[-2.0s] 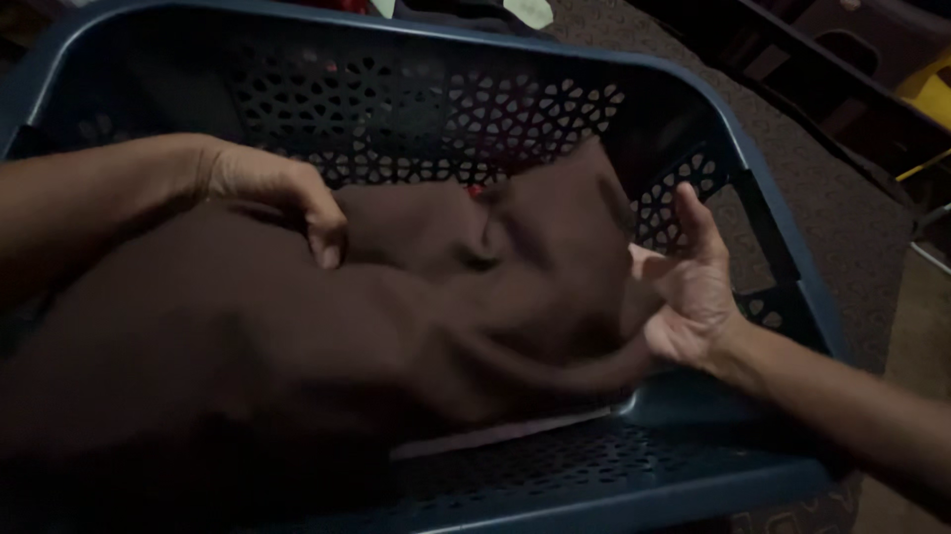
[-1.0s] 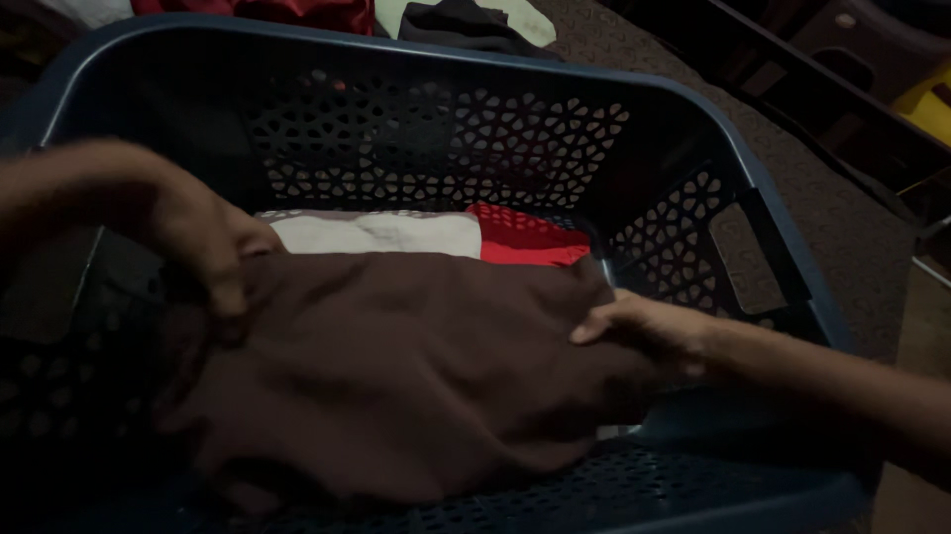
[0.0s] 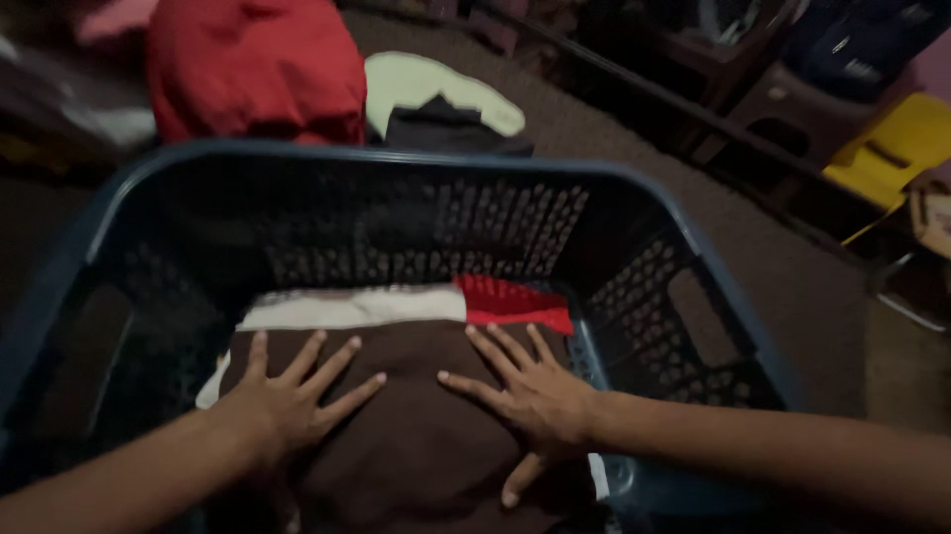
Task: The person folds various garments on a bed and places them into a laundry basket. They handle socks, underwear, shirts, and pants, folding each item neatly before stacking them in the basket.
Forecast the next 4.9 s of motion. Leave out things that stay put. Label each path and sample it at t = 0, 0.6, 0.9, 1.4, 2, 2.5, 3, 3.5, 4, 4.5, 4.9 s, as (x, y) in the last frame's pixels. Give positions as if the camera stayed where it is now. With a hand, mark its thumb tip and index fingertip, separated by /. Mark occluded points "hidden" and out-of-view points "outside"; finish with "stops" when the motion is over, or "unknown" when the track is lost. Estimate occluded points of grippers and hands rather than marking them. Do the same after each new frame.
dark brown folded garment: (409, 430) (409, 337) stops
large coral-red garment: (256, 71) (256, 71) (256, 71) (256, 71) (236, 49) (316, 57) (409, 92) (417, 144) (342, 34) (340, 47) (407, 131)
left hand: (286, 511)/(378, 379) (362, 150)/(342, 135) (336, 165)/(313, 162) (317, 163)/(324, 46) (278, 110)/(305, 57) (255, 13)/outside (279, 123)/(343, 52) (318, 62)/(327, 113) outside/(290, 5) outside outside
right hand: (516, 507)/(444, 377) (442, 198)/(439, 119) (437, 145)/(446, 127) (393, 174)/(367, 75) (398, 174)/(383, 126) (385, 60)/(357, 110) (445, 63)/(397, 104) (454, 87)/(414, 121) (429, 61)/(416, 90) (447, 49)/(413, 74) (518, 80)/(437, 100)

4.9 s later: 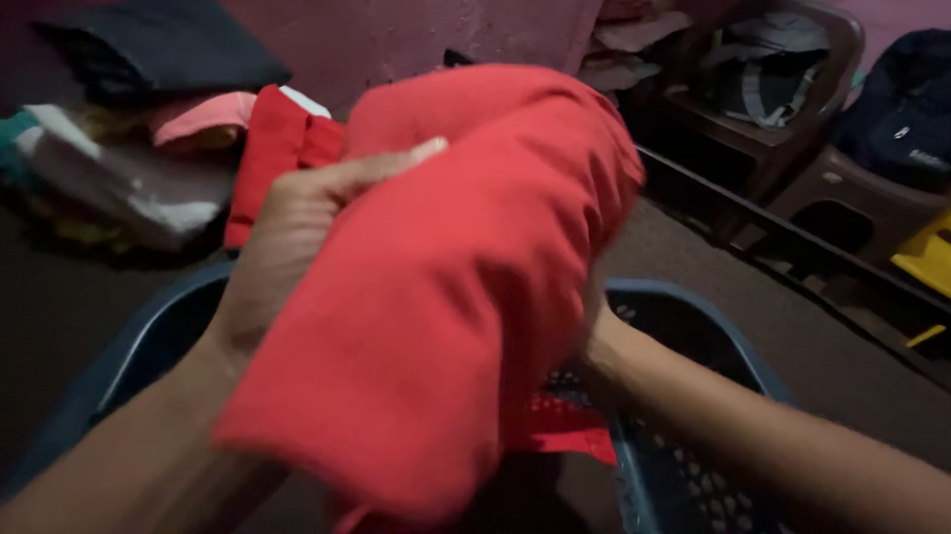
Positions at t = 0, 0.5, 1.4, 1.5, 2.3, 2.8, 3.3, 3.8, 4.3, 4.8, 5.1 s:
large coral-red garment: (453, 282) (415, 487) (492, 444) (460, 422) (493, 462) (418, 492) (430, 517) (407, 513) (418, 463) (409, 370) (409, 370)
left hand: (420, 157)/(460, 168) (363, 419)/(390, 385) (378, 363)/(358, 320) (331, 327)/(314, 288) (340, 381)/(376, 367) (344, 446)/(339, 389) (398, 442)/(363, 330) (364, 456)/(326, 389) (354, 440)/(330, 401) (342, 248)/(312, 235) (369, 231)/(314, 179)
right hand: (561, 212)/(479, 223) (604, 354)/(538, 390) (634, 427)/(604, 423) (635, 428)/(615, 434) (715, 323)/(693, 309) (557, 453)/(553, 411) (545, 424)/(574, 349) outside/(444, 411) outside (407, 266)/(413, 217) (398, 269)/(404, 219)

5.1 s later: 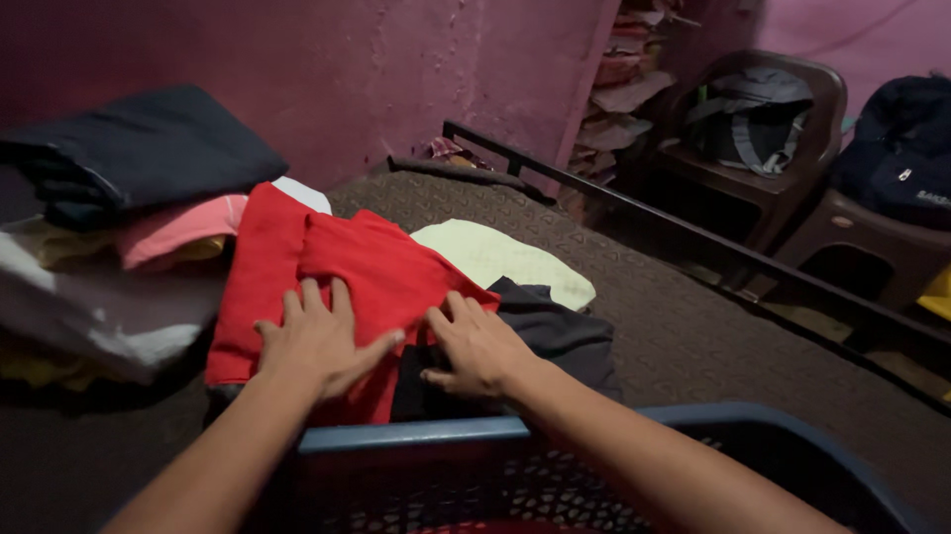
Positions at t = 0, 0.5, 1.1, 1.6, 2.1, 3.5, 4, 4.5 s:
bright red soft shirt: (383, 289) (378, 302) (379, 310) (346, 297) (369, 317) outside outside outside
left hand: (394, 339)/(329, 282) (372, 315)/(312, 301) (338, 294)/(335, 285) (268, 265)/(273, 250) (345, 277)/(346, 282) outside outside outside
right hand: (429, 380)/(432, 319) (408, 362)/(436, 331) (406, 329)/(420, 356) (411, 392)/(438, 312) (410, 318)/(453, 289) outside outside outside

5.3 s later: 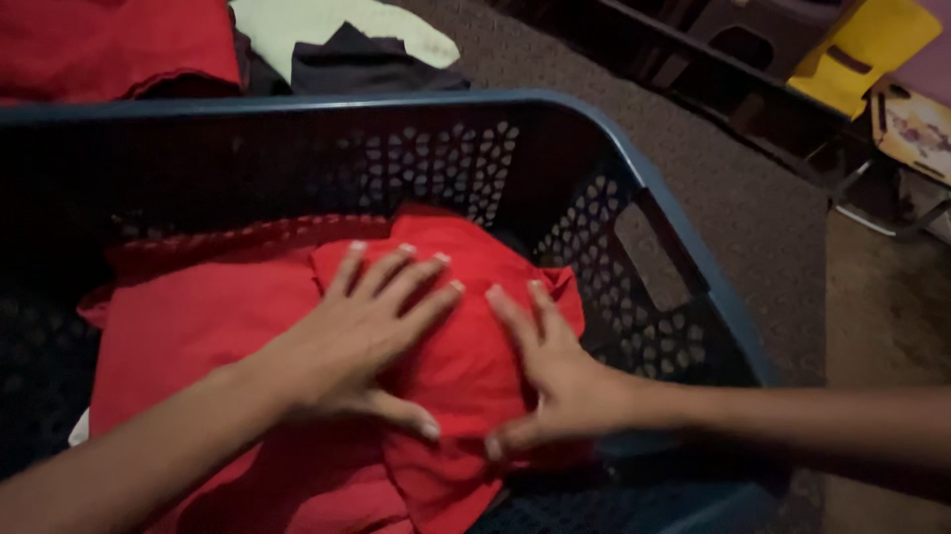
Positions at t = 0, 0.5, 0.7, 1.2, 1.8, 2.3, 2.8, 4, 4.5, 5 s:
bright red soft shirt: (453, 356) (467, 337) (468, 335) (462, 371) (428, 282) stops
flat folded red cloth: (119, 47) (119, 47) (119, 47) (119, 47) (119, 47) (119, 47) outside outside (212, 338) (225, 354)
left hand: (429, 454)/(463, 287) (481, 406)/(501, 379) (527, 397)/(534, 379) (485, 490)/(502, 322) (382, 353)/(387, 235) (138, 118)/(88, 110) (19, 106)/outside outside (93, 352)/(130, 329) (116, 311)/(138, 292)
right hand: (500, 442)/(508, 293) (522, 378)/(553, 288) (556, 366)/(523, 274) (589, 496)/(512, 320) (425, 311)/(408, 224) (207, 119)/(205, 78) (244, 120)/(196, 55) outside (410, 279)/(393, 311) (372, 302)/(358, 320)

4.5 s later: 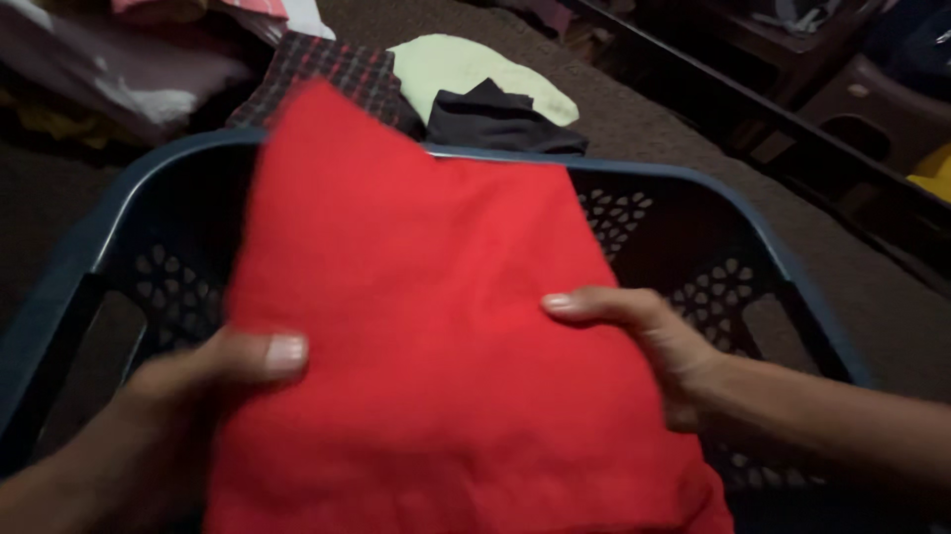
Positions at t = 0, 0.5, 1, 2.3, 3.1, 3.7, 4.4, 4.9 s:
flat folded red cloth: (438, 341) (430, 352) (385, 361) (376, 263) stops
dark grey shorts: (498, 125) (498, 125) (498, 125) (498, 125) (498, 125) (498, 125) (510, 142) (515, 141)
left hand: (293, 324)/(302, 305) (303, 289)/(309, 272) (285, 306)/(226, 252) (333, 83)/(289, 21) (284, 125)/(242, 99) (268, 127)/(232, 131) (339, 128)/(349, 92) (332, 140)/(341, 113)
right hand: (569, 310)/(527, 333) (520, 323)/(495, 336) (463, 335)/(470, 315) (356, 129)/(376, 101) (392, 151)/(422, 73) (411, 167)/(436, 86) (453, 164)/(416, 146) (457, 185)/(410, 160)

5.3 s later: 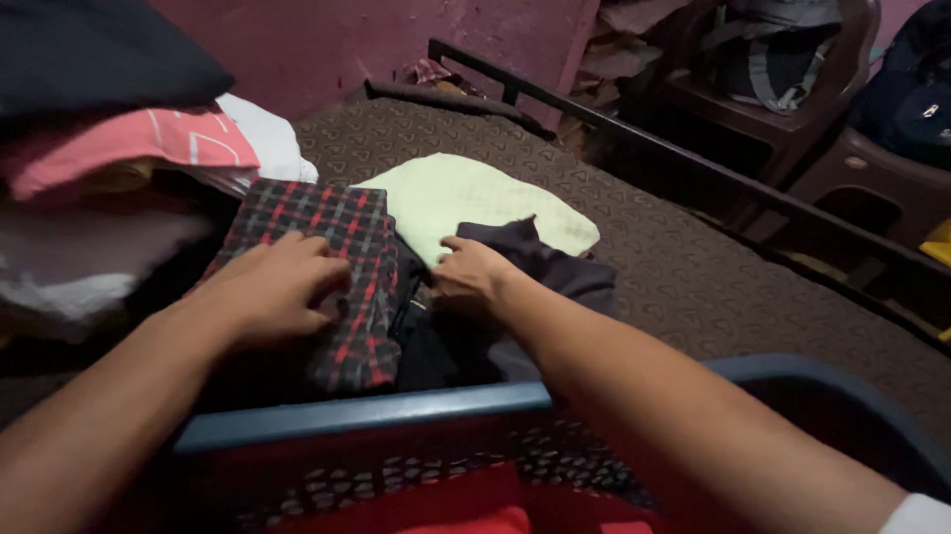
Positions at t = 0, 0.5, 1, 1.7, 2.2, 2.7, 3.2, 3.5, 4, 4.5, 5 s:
dark grey shorts: (535, 282) (528, 331) outside outside outside outside (586, 527) stops
pale green towel: (473, 200) (473, 200) (473, 200) (473, 200) (473, 200) (473, 200) (473, 200) (473, 200) (473, 200) (507, 199) (592, 231)
left hand: (326, 317)/(342, 280) (470, 357)/(485, 364) (217, 353)/(374, 320) outside outside outside/(361, 524) (476, 353)/(465, 283) (409, 348)/(388, 300) (431, 370)/(422, 329) (458, 336)/(418, 324) (406, 182)/(461, 247)
right hand: (449, 292)/(454, 294) (485, 268)/(469, 252) outside outside outside outside (554, 361)/(552, 289) (495, 360)/(461, 250) (468, 312)/(464, 244) (476, 268)/(477, 260) (472, 292)/(461, 269)

